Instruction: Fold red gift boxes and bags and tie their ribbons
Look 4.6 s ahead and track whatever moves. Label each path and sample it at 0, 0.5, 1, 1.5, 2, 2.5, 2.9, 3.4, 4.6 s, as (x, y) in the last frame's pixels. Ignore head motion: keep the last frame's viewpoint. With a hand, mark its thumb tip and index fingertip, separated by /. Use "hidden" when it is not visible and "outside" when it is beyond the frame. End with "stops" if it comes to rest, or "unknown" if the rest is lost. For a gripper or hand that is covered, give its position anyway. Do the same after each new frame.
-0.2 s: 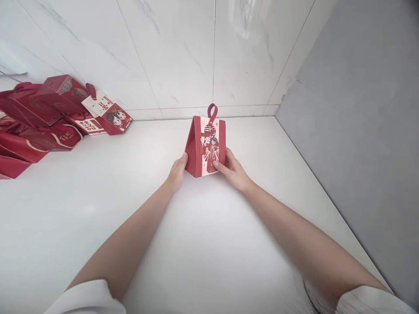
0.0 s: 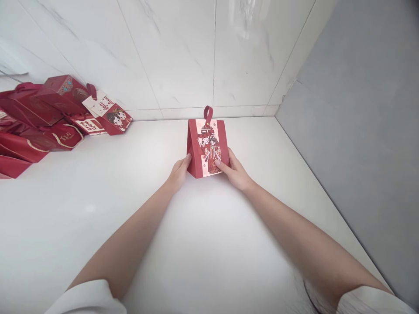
left hand: (190, 154)/(202, 156) (192, 160)/(197, 144) stops

